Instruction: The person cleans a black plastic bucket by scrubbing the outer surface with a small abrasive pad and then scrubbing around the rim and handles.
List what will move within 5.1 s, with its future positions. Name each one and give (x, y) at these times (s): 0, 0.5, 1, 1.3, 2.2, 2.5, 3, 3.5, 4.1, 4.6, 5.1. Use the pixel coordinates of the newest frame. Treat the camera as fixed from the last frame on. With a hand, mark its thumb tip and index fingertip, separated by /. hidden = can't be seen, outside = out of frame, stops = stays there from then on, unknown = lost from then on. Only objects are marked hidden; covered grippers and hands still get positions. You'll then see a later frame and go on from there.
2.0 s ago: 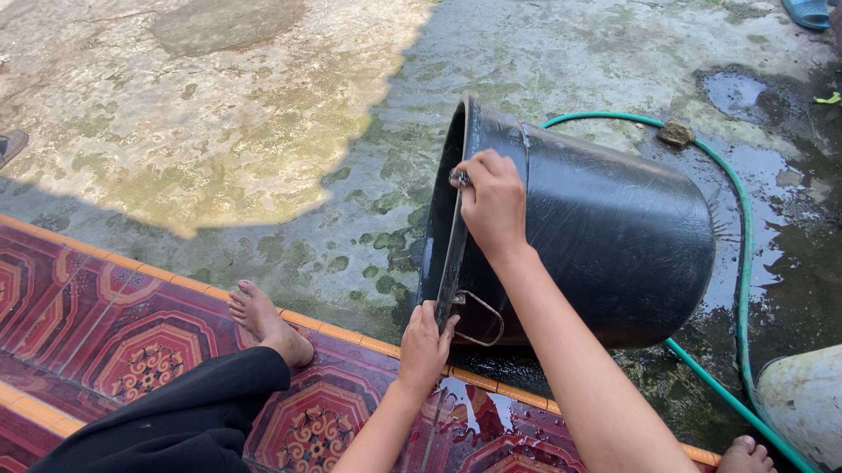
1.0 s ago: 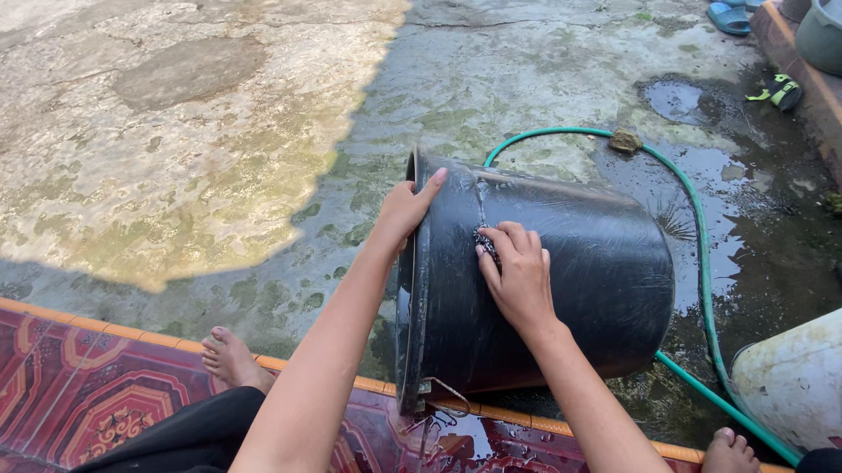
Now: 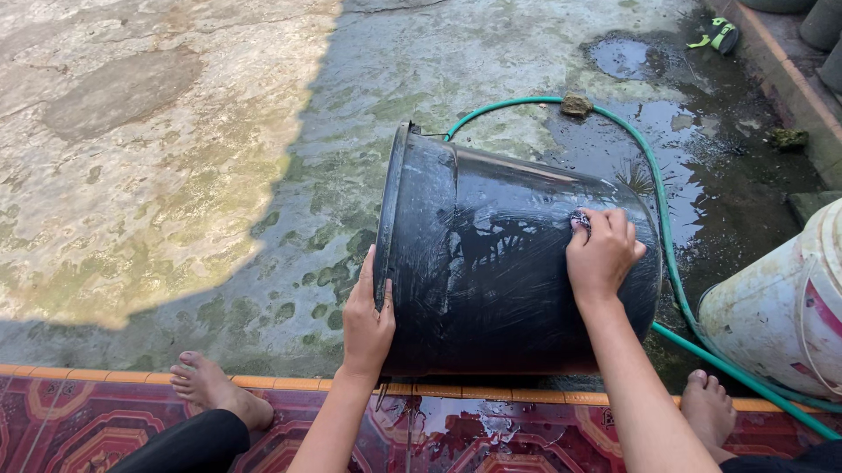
small steel wool scouring pad: (579, 222) (590, 224) (489, 221) (592, 180) (443, 315) (456, 174) (439, 245) (464, 255) (491, 244) (457, 249) (484, 272)
left hand: (389, 284)/(369, 246) (388, 297)/(367, 262) (385, 226)/(370, 201) (387, 227)/(370, 201) (386, 230)/(366, 205) (388, 236)/(368, 210) (391, 227)/(370, 208) (389, 215)/(372, 207) stops
right hand: (572, 220)/(575, 211) (591, 224)/(591, 215) (495, 231)/(491, 213) (585, 177)/(591, 177) (448, 326)/(436, 310) (461, 175)/(461, 168) (447, 249)/(440, 242) (475, 267)/(468, 250) (495, 257)/(495, 236) (455, 272)/(457, 241) (485, 297)/(484, 266)

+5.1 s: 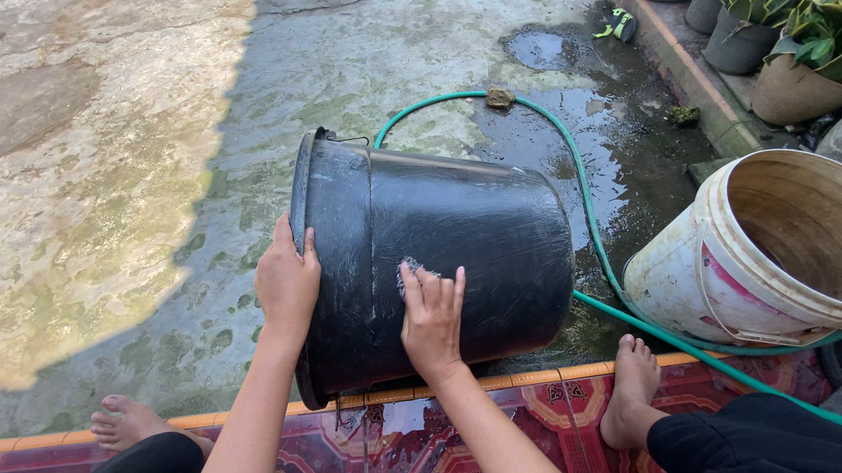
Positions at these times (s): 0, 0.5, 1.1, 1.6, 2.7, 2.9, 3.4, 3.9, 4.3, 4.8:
black plastic bucket: (430, 267) (434, 272) (431, 265) (422, 269) (429, 263) (426, 259) (428, 249) (433, 250) (435, 256) (433, 259)
small steel wool scouring pad: (410, 275) (490, 192) (460, 198) (552, 258) (576, 288) (549, 208) (557, 189) (494, 225) (384, 256) (378, 183)
left hand: (309, 232)/(285, 215) (308, 236)/(287, 215) (286, 311)/(274, 284) (282, 304)/(271, 277) (301, 223)/(293, 184) (298, 233)/(286, 190) (306, 239)/(289, 192) (309, 243)/(292, 196) (305, 249)/(288, 203) (304, 234)/(289, 215)
right hand: (414, 299)/(410, 269) (489, 191)/(493, 181) (461, 203)/(462, 192) (549, 264)/(555, 246) (577, 298)/(579, 278) (554, 211)/(548, 198) (562, 192)/(558, 183) (506, 241)/(496, 217) (398, 274)/(386, 251) (383, 190)/(380, 167)

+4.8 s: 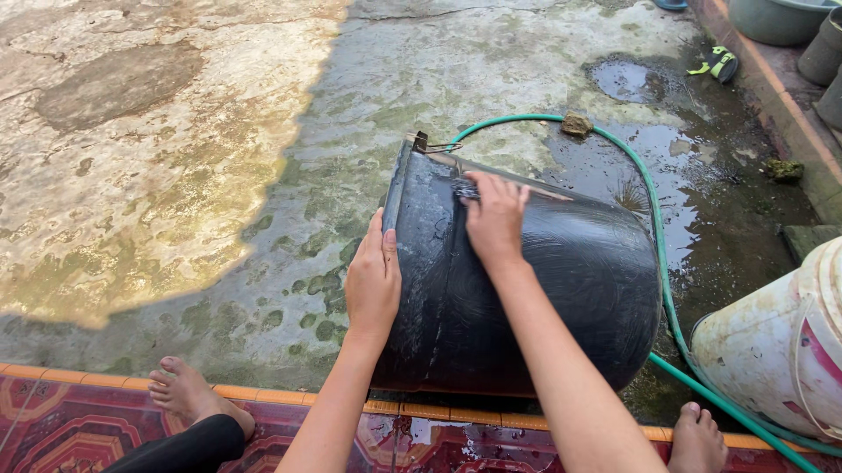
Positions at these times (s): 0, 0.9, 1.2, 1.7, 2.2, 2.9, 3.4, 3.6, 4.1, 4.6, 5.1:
small steel wool scouring pad: (464, 191) (409, 266) (507, 249) (408, 342) (394, 370) (427, 396) (410, 340) (409, 284) (401, 251) (409, 227) (403, 270)
left hand: (393, 231)/(378, 209) (383, 228)/(376, 207) (382, 231)/(374, 208) (382, 237)/(373, 212) (384, 243)/(375, 217) (384, 248)/(375, 222) (382, 243)/(375, 217) (383, 243)/(376, 217) (384, 281)/(366, 251) (389, 288)/(365, 257) (380, 283)/(368, 252)
right hand: (468, 198)/(469, 175) (415, 283)/(403, 266) (511, 260)/(509, 243) (403, 359)/(390, 355) (389, 392)/(374, 381) (433, 405)/(421, 398) (406, 354)/(392, 343) (415, 299)/(405, 287) (407, 257)/(398, 240) (418, 234)/(412, 220) (401, 304)/(396, 273)

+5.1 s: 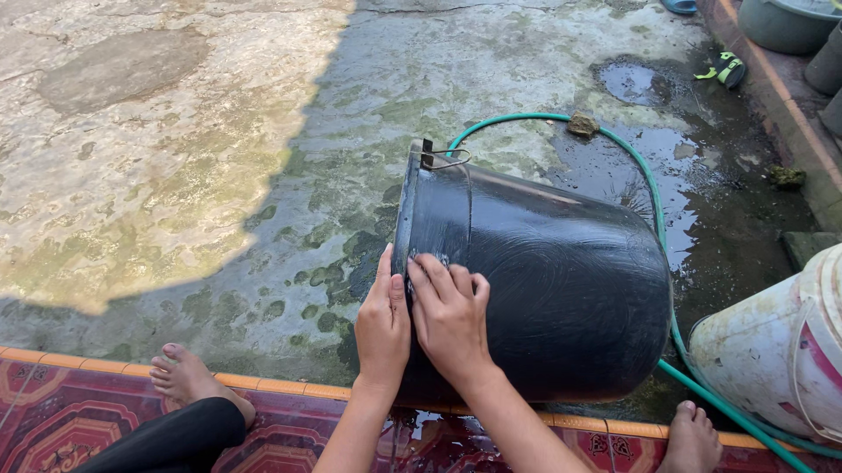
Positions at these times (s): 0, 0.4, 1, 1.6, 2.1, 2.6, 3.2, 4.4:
black plastic bucket: (530, 286) (527, 280) (535, 256) (534, 254) (534, 259) (524, 265) (521, 271) (469, 278)
small steel wool scouring pad: (421, 263) (576, 235) (432, 250) (467, 261) (449, 339) (566, 294) (579, 280) (572, 258)
left hand: (399, 276)/(386, 245) (412, 258)/(390, 222) (417, 201)/(402, 170) (416, 198)/(401, 169) (417, 201)/(402, 173) (409, 212)/(395, 181) (412, 221)/(398, 184) (338, 285)/(317, 250)
right hand: (418, 297)/(414, 266) (586, 245)/(579, 224) (438, 267)/(428, 255) (476, 283)/(466, 266) (453, 348)/(444, 337) (566, 308)/(571, 279) (576, 295)/(585, 269) (571, 267)/(574, 246)

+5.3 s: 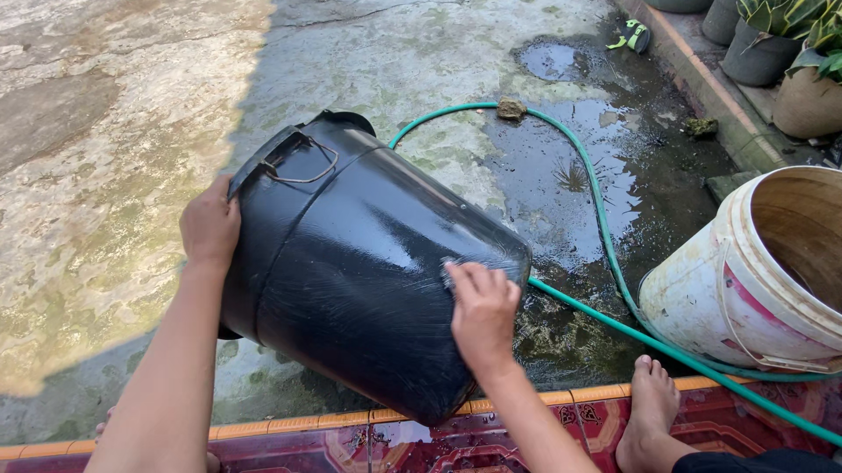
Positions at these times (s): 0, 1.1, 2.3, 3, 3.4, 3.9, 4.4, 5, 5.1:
black plastic bucket: (371, 263) (322, 251) (329, 254) (336, 249) (343, 237) stops
small steel wool scouring pad: (450, 272) (456, 328) (480, 243) (457, 371) (468, 333) (450, 339) (452, 233) (453, 229) (410, 232)
left hand: (235, 200)/(231, 180) (164, 178)/(114, 147) (208, 168)/(198, 191) (213, 147)/(204, 169) (220, 138)/(210, 163) (225, 137)/(214, 159) (223, 143)/(212, 153) (227, 175)/(195, 168) (227, 180)/(190, 174)
right hand: (462, 292)/(452, 268) (462, 340)/(451, 323) (485, 250)/(481, 237) (446, 366)/(458, 362) (463, 335)/(472, 334) (452, 357)/(449, 344) (447, 239)/(447, 231) (456, 239)/(450, 226) (413, 243)/(405, 231)

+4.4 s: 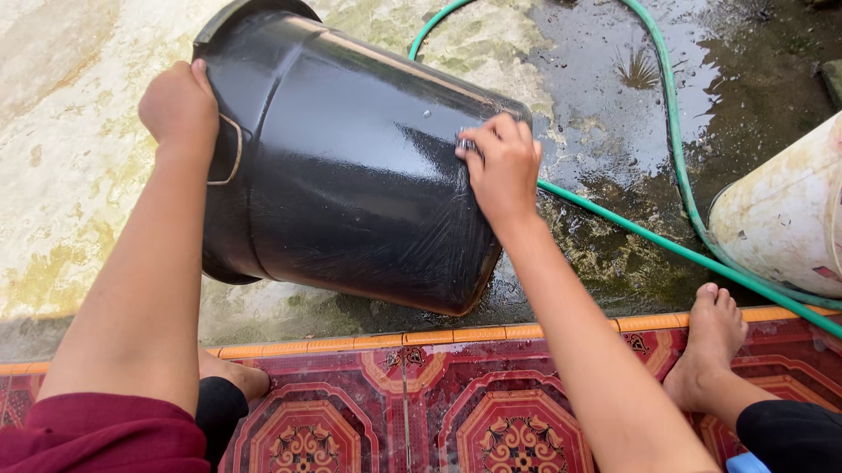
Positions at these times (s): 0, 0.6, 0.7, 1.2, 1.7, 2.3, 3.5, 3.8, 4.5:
black plastic bucket: (358, 158) (352, 163) (350, 161) (350, 180) (343, 177) (339, 190) (340, 191) (332, 193) (343, 190)
small steel wool scouring pad: (466, 146) (468, 142) (415, 150) (442, 103) (495, 145) (314, 100) (191, 184) (209, 235) (257, 247)
left hand: (197, 62)/(190, 77) (205, 101)/(169, 96) (206, 107)/(164, 103) (207, 154)/(168, 153) (206, 155)/(167, 154) (202, 223)/(184, 222) (246, 234)/(240, 224) (247, 232)/(249, 228) (265, 244)/(250, 228)
right hand: (460, 154)/(460, 145) (472, 153)/(463, 138) (421, 163)/(410, 148) (447, 103)/(437, 94) (493, 152)/(486, 135) (315, 106)/(308, 91) (201, 188)/(191, 179) (223, 234)/(208, 226) (260, 248)/(252, 237)

